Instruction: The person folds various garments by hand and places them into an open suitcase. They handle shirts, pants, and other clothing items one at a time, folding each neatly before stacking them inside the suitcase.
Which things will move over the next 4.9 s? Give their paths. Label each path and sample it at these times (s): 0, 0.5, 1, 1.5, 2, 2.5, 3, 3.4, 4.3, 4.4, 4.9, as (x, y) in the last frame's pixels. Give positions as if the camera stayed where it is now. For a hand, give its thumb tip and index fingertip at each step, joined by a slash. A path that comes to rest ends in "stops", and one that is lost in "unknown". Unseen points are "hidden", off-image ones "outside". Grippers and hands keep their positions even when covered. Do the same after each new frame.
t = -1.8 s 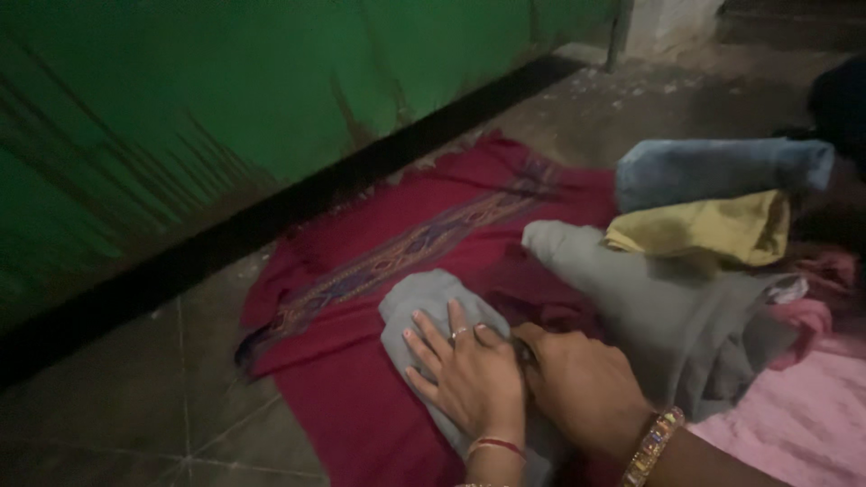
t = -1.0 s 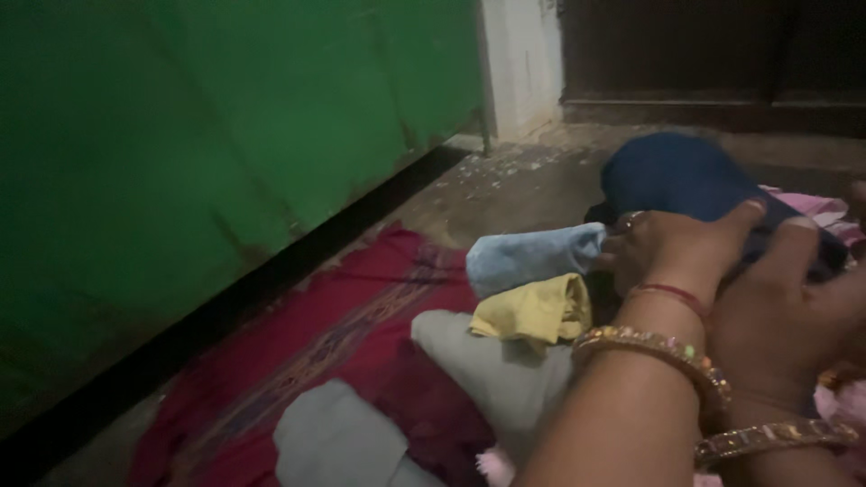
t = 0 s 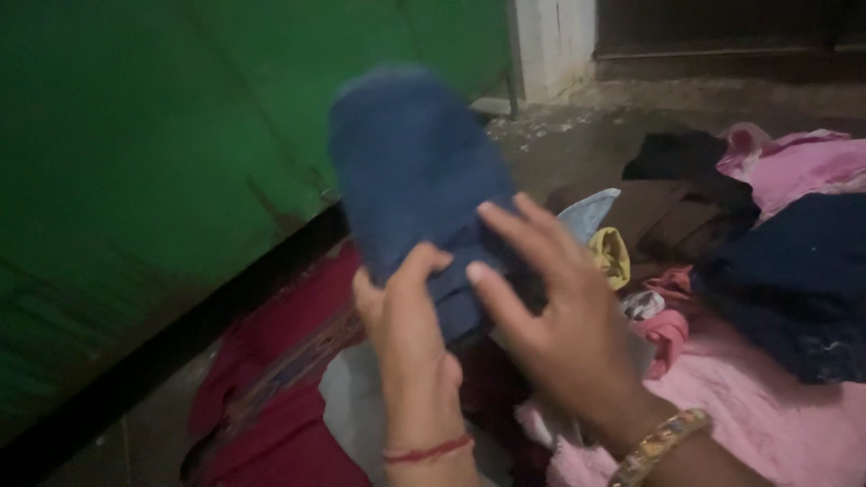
rolled dark blue jeans: (422, 203) (375, 352) (381, 336) (381, 336) hidden hidden hidden hidden hidden hidden hidden
left hand: (437, 249)/(401, 233) (393, 374)/(392, 376) (437, 335)/(341, 342) (689, 143)/(656, 130) unknown
right hand: (477, 277)/(488, 211) (414, 405)/(403, 367) (452, 373)/(441, 333) (684, 206)/(675, 137) outside unknown

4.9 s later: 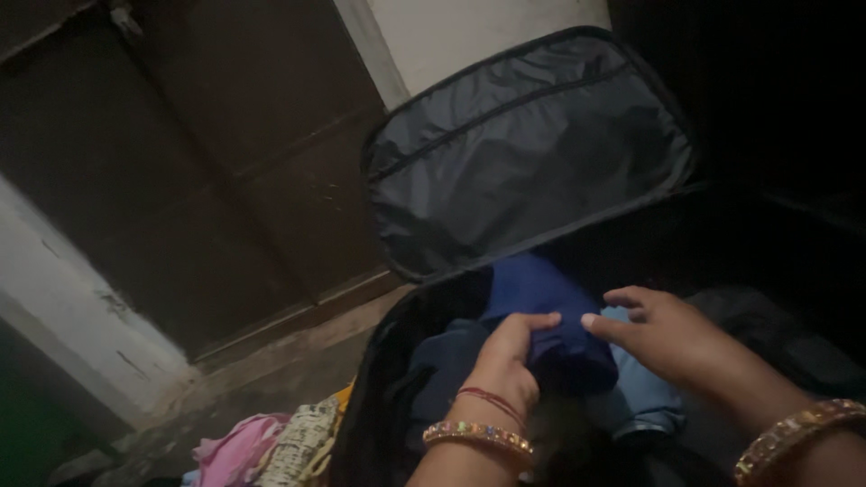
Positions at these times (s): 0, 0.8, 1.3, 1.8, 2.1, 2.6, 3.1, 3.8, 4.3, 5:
rolled royal blue garment: (552, 318) (496, 288) (451, 290) (414, 280) (408, 310) (406, 303) (387, 309) (228, 360) outside hidden
left hand: (555, 317)/(543, 327) (507, 299)/(501, 296) (437, 287)/(446, 286) (383, 254)/(409, 259) (368, 275)/(390, 281) (350, 267)/(385, 263) (349, 284)/(382, 293) (128, 347)/(199, 329) outside unknown
right hand: (585, 322)/(615, 302) (519, 306)/(531, 280) (502, 322)/(508, 271) (457, 334)/(454, 257) (444, 347)/(442, 268) (418, 355)/(429, 249) (425, 395)/(431, 278) (219, 485)/(242, 321) outside unknown

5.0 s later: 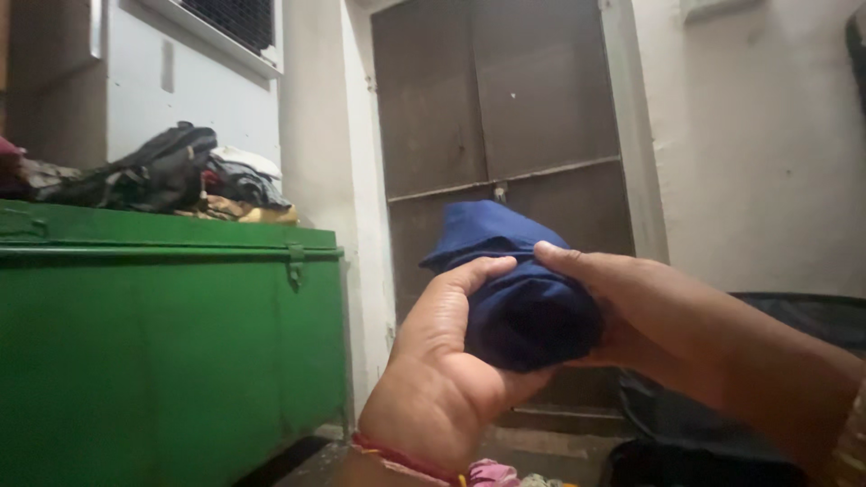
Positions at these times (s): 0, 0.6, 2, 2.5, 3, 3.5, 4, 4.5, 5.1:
rolled royal blue garment: (517, 287) (483, 282) (369, 455) outside outside outside outside outside outside
left hand: (507, 256)/(524, 268) (475, 289)/(486, 296) (353, 479)/(364, 459) outside outside outside outside outside outside/(385, 484)
right hand: (546, 244)/(527, 284) (489, 271)/(483, 317) (385, 475)/(397, 451) outside/(341, 484) outside outside outside outside outside

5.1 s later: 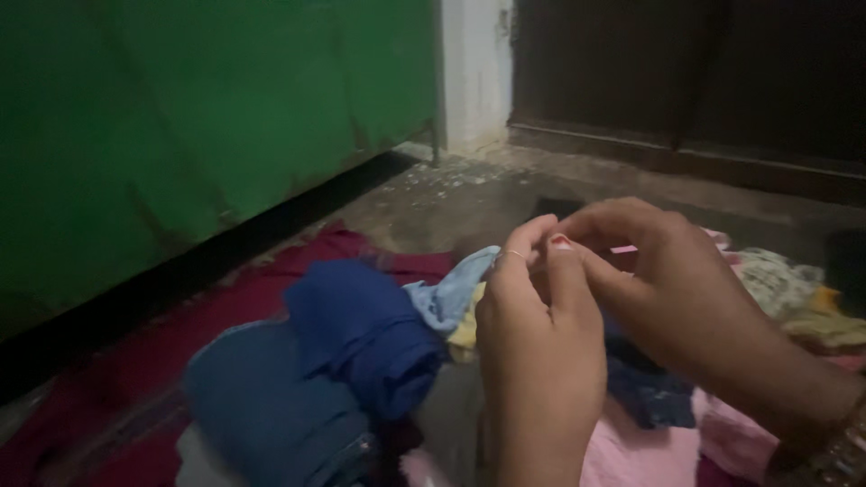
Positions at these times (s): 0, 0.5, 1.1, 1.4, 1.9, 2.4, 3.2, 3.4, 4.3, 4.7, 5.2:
left hand: (558, 239)/(550, 218) (852, 237)/(819, 204) outside unknown
right hand: (562, 257)/(560, 242) (796, 262)/(780, 239) outside outside outside outside outside outside outside outside outside

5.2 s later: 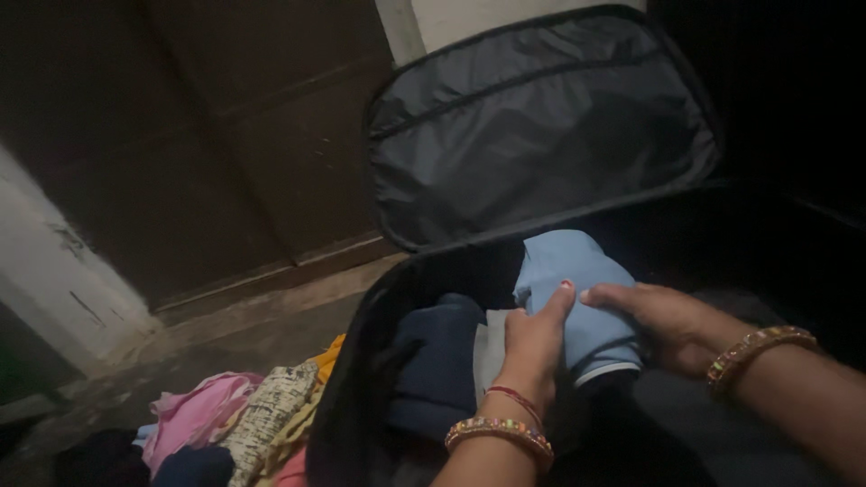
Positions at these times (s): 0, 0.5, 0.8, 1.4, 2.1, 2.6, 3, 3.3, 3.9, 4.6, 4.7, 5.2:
rolled light blue shirt: (579, 304) (485, 283) (379, 300) (107, 476) outside outside outside outside outside outside outside outside
left hand: (568, 282)/(536, 311) (451, 263)/(464, 279) (325, 292)/(346, 302) outside outside outside outside outside outside outside outside outside
right hand: (585, 295)/(612, 306) (478, 263)/(495, 284) (358, 285)/(386, 308) outside/(123, 455) outside outside outside outside outside outside outside outside

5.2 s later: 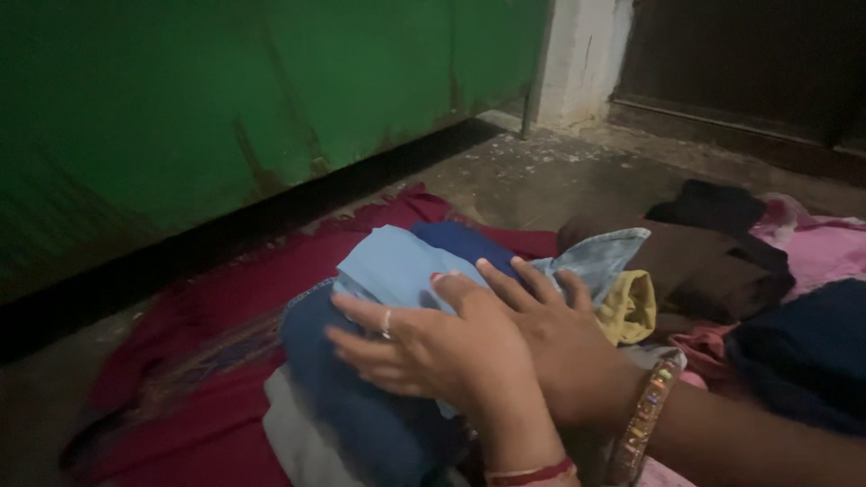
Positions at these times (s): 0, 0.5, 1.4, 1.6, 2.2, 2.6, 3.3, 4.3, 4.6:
rolled light blue shirt: (406, 287) (409, 311) (409, 311) (409, 311) (409, 311) (409, 311) hidden hidden hidden
left hand: (435, 278)/(348, 300) (453, 251)/(399, 266) (548, 201)/(540, 221) (592, 190)/(587, 214) outside/(865, 211) outside unknown
right hand: (477, 377)/(454, 290) (489, 388)/(465, 308) (583, 265)/(586, 187) (611, 273)/(612, 189) (815, 295)/(827, 218) outside outside outside outside

